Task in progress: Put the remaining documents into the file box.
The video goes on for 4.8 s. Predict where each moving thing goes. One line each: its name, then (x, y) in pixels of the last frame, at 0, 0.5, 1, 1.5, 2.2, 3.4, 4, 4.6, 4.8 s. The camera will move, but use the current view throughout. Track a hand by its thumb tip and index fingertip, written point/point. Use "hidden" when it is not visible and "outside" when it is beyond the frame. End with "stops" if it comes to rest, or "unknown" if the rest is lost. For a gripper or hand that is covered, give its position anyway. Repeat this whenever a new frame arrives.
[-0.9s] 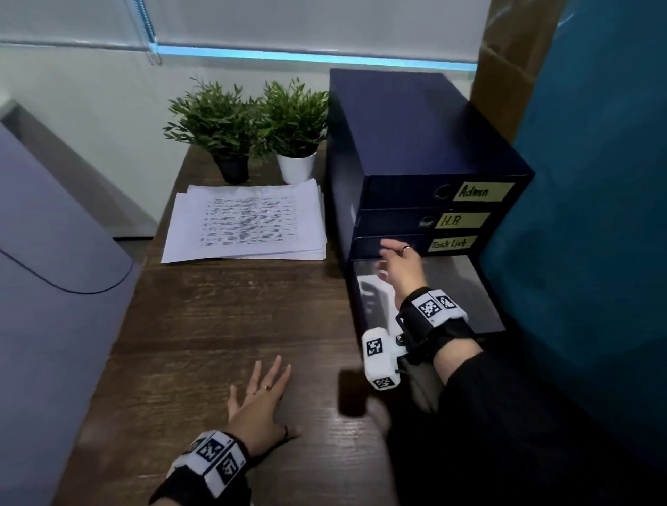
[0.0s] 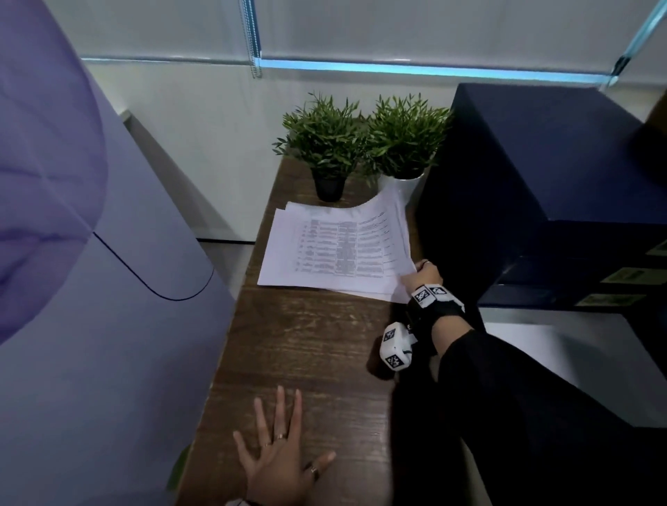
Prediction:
stack of printed documents: (339, 247) (432, 440) outside outside outside outside outside outside outside
left hand: (349, 445)/(292, 388) (359, 378)/(290, 282) (482, 455)/(483, 452) outside/(434, 496) outside outside/(432, 454) outside outside/(441, 460) outside/(400, 478)
right hand: (404, 280)/(408, 277) (537, 400)/(538, 385) outside outside outside outside unknown

